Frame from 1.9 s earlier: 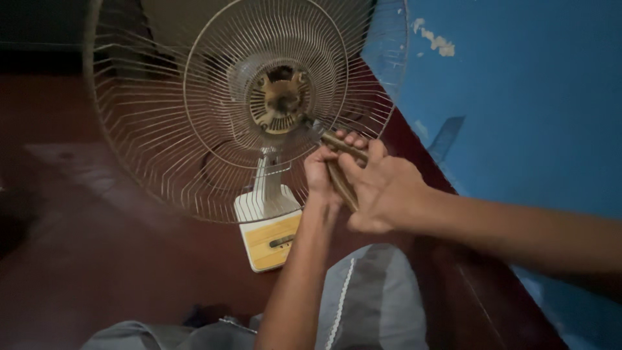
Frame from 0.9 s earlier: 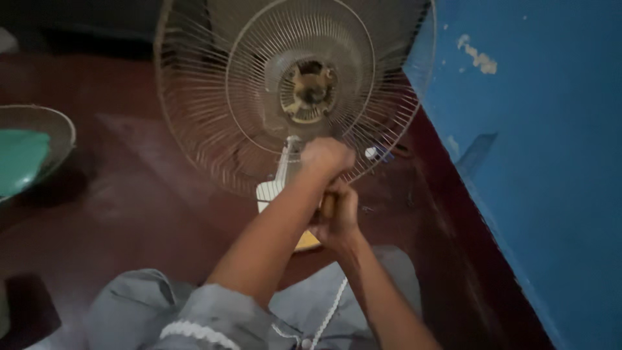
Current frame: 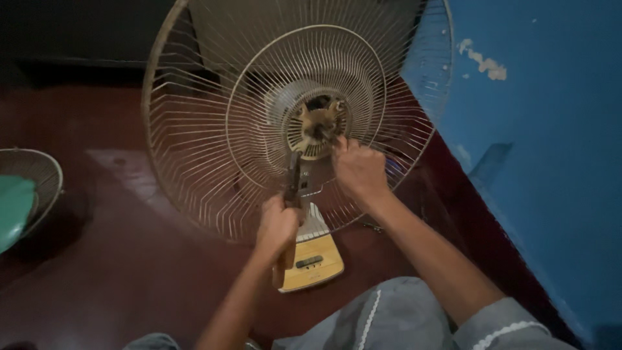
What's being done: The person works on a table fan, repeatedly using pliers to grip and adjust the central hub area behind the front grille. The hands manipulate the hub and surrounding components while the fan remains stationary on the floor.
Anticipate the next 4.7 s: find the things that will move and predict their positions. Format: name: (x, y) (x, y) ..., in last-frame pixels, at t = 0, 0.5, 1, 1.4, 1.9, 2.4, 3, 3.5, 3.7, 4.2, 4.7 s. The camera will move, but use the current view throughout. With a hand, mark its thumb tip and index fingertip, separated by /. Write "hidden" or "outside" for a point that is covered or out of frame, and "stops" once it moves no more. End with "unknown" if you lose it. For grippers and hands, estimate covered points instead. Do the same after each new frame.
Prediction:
long-handled metal pliers: (291, 206) (327, 205) (382, 190) (386, 180) (389, 181) (376, 169) (373, 183) (367, 195) (378, 189) (381, 186) (382, 185)
left hand: (296, 213)/(289, 203) (333, 204)/(338, 189) (381, 194)/(388, 166) (383, 184)/(390, 152) (379, 185)/(381, 152) (378, 181)/(379, 156) (373, 181)/(378, 162) (366, 183)/(374, 168) (376, 182)/(381, 160) stops
right hand: (338, 146)/(343, 146) (341, 194)/(335, 187) (418, 192)/(414, 184) (419, 183)/(421, 177) (406, 188)/(422, 172) (425, 229)/(389, 177) (403, 245)/(390, 178) (378, 227)/(397, 184) (407, 197)/(402, 165) (411, 185)/(396, 164) (407, 193)/(400, 165)

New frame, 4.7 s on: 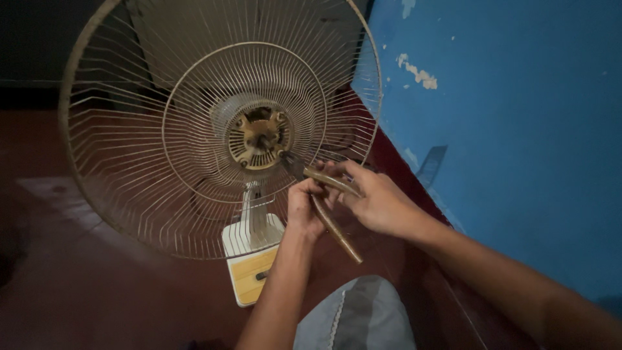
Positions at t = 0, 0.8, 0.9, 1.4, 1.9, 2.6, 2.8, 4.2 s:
long-handled metal pliers: (321, 192) (312, 188) (314, 189) (312, 208) (299, 212) (313, 204) (317, 198) (318, 198)
left hand: (319, 189)/(320, 166) (320, 193)/(318, 172) (320, 191)/(320, 174) (317, 189)/(322, 185) (298, 207)/(309, 195) (307, 191)/(311, 194) (309, 186)/(316, 190) (305, 179)/(325, 177)
right hand: (340, 197)/(333, 172) (349, 252)/(320, 199) (349, 252)/(321, 192) (323, 266)/(334, 186) (324, 238)/(321, 198) (345, 207)/(334, 181) (342, 206)/(332, 181) (352, 207)/(334, 176)

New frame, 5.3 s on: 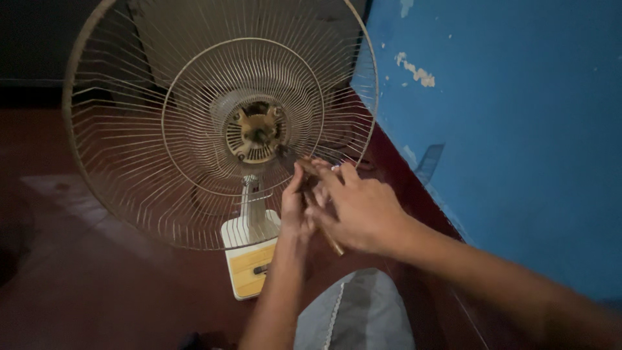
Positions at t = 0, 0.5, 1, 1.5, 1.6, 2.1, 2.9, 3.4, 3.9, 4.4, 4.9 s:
long-handled metal pliers: (312, 187) (308, 178) (306, 181) (297, 200) (294, 204) (305, 200) (307, 194) (307, 193) (308, 198) (305, 204) (273, 223)
left hand: (295, 164)/(313, 162) (295, 161)/(315, 165) (300, 159)/(313, 164) (303, 173)/(311, 180) (305, 177)/(309, 184) (298, 170)/(312, 177) (295, 166)/(312, 168) (292, 163)/(313, 160) (297, 162)/(308, 168) (304, 166)/(313, 176) (278, 194)/(284, 199)
right hand: (316, 215)/(324, 171) (347, 242)/(326, 195) (329, 231)/(317, 186) (297, 257)/(315, 197) (281, 248)/(303, 197) (330, 209)/(323, 181) (324, 206)/(318, 179) (334, 209)/(318, 182) (300, 269)/(315, 194) (307, 263)/(315, 188) (292, 248)/(305, 216)

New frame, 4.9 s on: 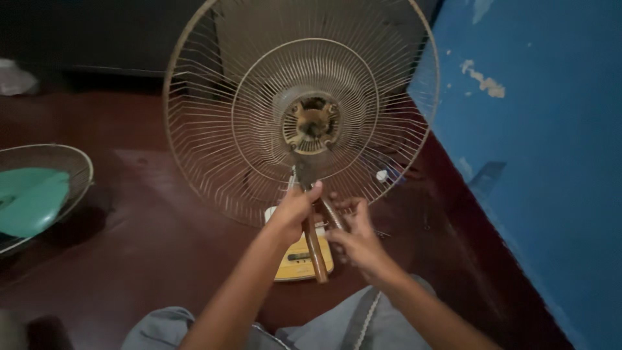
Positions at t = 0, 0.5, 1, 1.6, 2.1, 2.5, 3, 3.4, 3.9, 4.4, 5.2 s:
long-handled metal pliers: (314, 209) (305, 223) (340, 281) (338, 274) (350, 253) (345, 244) stops
table fan with wire grille: (311, 124) (311, 124) (311, 124) (311, 124) (311, 124) (311, 124) (311, 124) (323, 137) (324, 145) stops
small metal nut: hidden hidden hidden hidden hidden hidden (328, 144) (318, 136) (308, 129) (304, 126) (304, 127)
left hand: (322, 182)/(327, 188) (311, 210)/(314, 212) (357, 264)/(350, 257) (344, 257)/(340, 249) (361, 248)/(357, 243) (356, 209)/(359, 198) (284, 173)/(291, 161) (277, 162)/(283, 159) (278, 153)/(292, 138) (274, 155)/(292, 138) (278, 162)/(290, 140)
right hand: (329, 234)/(344, 207) (366, 230)/(362, 229) (396, 247)/(397, 242) (378, 262)/(384, 263) (374, 232)/(373, 230) (390, 195)/(390, 189) (332, 140)/(334, 131) (320, 134)/(323, 124) (306, 130)/(317, 117) (303, 130)/(311, 117) (306, 133)/(308, 121)

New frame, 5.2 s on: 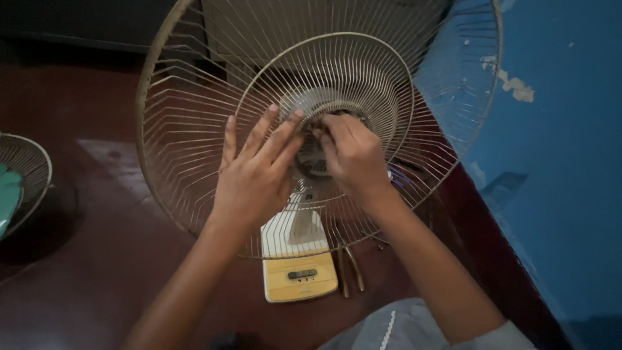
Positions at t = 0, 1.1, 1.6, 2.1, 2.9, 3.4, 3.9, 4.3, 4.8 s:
long-handled metal pliers: (346, 260) (346, 260) (346, 260) (370, 284) (381, 260) (420, 229) (340, 219) (250, 216) (62, 229)
left hand: (285, 169)/(300, 142) (299, 183)/(307, 136) (313, 207)/(319, 189) (379, 271)/(378, 254) (378, 281)/(366, 267) (377, 214)/(380, 218) (312, 209)/(324, 226) (243, 216)/(259, 225) (112, 218)/(107, 217)
right hand: (321, 136)/(325, 121) (310, 122)/(326, 116) (427, 176)/(420, 180) (347, 258)/(350, 248) (392, 247)/(389, 250) (453, 256)/(439, 234) (368, 215)/(350, 225) (315, 131)/(327, 119) (312, 129)/(325, 125)

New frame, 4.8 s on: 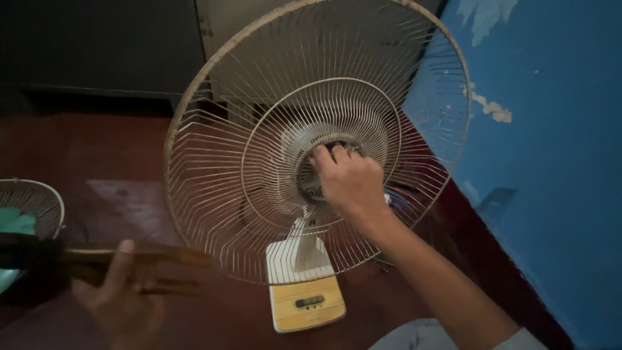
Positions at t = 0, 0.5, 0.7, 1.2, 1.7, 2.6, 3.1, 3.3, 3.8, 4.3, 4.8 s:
long-handled metal pliers: (92, 262) (147, 232) (163, 236) (178, 222) (175, 220) (175, 221) (176, 221) (177, 227) (177, 224) (185, 235) (183, 236)
left hand: (137, 249)/(133, 248) (152, 231)/(152, 221) (194, 236)/(181, 216) (191, 216)/(187, 206) (188, 218)/(189, 204) (188, 218)/(188, 211) (188, 219)/(190, 211) (188, 218)/(186, 207) (189, 215)/(188, 204) (190, 215)/(189, 205) (193, 216)/(194, 211)
right hand: (311, 158)/(323, 154) (307, 154)/(323, 154) (308, 158)/(321, 145) (313, 153)/(321, 147) (308, 161)/(327, 152) (306, 157)/(323, 154) (314, 153)/(318, 148) (306, 154)/(317, 157) (311, 155)/(322, 153) (325, 157)/(327, 156) (322, 156)/(325, 159)

